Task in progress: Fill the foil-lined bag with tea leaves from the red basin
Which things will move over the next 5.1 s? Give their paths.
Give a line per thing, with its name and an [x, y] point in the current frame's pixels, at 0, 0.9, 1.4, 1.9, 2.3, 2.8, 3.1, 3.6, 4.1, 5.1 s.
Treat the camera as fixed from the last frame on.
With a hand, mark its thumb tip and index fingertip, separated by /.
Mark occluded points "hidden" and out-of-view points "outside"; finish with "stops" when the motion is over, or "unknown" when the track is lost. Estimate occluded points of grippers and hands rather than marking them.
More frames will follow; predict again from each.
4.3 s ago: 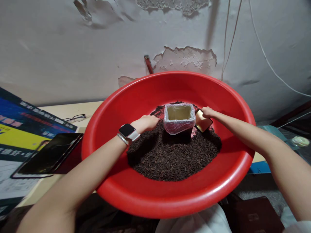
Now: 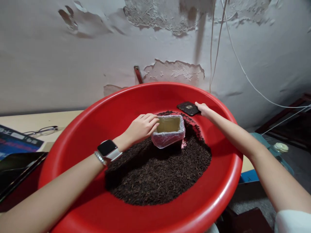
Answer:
rectangular tin lined with a bag: [168, 132] [169, 132] [169, 131] [169, 131] [172, 142] [167, 140] [169, 139] [167, 145] [171, 143] [170, 143]
black tin lid with gold inside: [189, 109] [180, 104] [186, 116] [192, 128] stops
left hand: [159, 124]/[160, 122] [158, 123]/[160, 120] [159, 124]/[161, 119] [158, 125]/[161, 117] [161, 133]/[160, 133] [156, 130]/[153, 132] [156, 130]/[154, 133] [159, 132]/[158, 134] [158, 131]/[160, 132] [157, 133]/[155, 134]
right hand: [194, 98]/[194, 100] [184, 110]/[181, 111] [186, 132]/[187, 129] [173, 167]/[170, 161] [167, 164]/[162, 156] [163, 174]/[165, 171] [151, 176]/[153, 169] [157, 143]/[159, 140] [155, 199]/[151, 184] [145, 182]/[151, 172]

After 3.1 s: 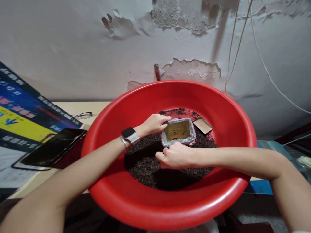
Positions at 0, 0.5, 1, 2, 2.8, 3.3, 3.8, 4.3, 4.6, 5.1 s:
right hand: [160, 163]/[163, 158] [169, 135]/[170, 132] [162, 184]/[159, 171] [155, 167]/[161, 160] [169, 140]/[168, 138] [164, 190]/[156, 177] [173, 186]/[166, 173] [172, 180]/[172, 170] [173, 177]/[175, 170] [172, 177]/[173, 171]

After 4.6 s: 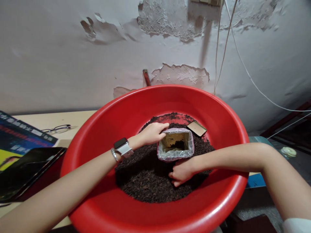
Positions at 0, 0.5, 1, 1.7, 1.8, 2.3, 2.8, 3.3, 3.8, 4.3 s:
right hand: [173, 187]/[174, 177] [171, 187]/[172, 179] [172, 187]/[172, 178] [171, 189]/[171, 181] [169, 188]/[170, 180] [161, 154]/[165, 150] [168, 150]/[169, 147] [161, 187]/[156, 182] [173, 200]/[161, 182] [172, 195]/[166, 182]

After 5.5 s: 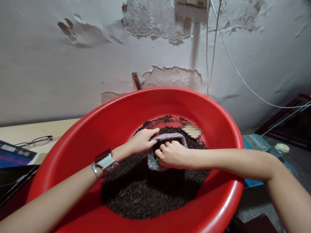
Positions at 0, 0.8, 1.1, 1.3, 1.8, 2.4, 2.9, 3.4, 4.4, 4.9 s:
right hand: [158, 159]/[161, 155] [170, 213]/[156, 196] [170, 212]/[161, 194] [171, 211]/[164, 193] [169, 212]/[163, 194] [163, 206]/[165, 192] [154, 164]/[159, 158] [159, 154]/[158, 152] [171, 194]/[158, 189] [172, 191]/[160, 187]

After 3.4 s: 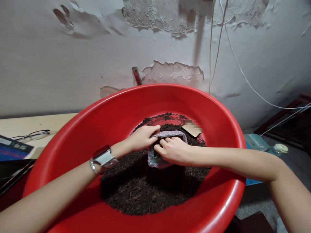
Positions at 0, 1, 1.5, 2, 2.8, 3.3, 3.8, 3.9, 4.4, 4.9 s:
right hand: [160, 151]/[158, 149] [170, 191]/[157, 186] [171, 188]/[159, 184] [167, 185]/[162, 185] [166, 194]/[164, 188] [161, 147]/[160, 144] [166, 208]/[147, 203] [169, 208]/[148, 203] [173, 201]/[161, 187] unknown

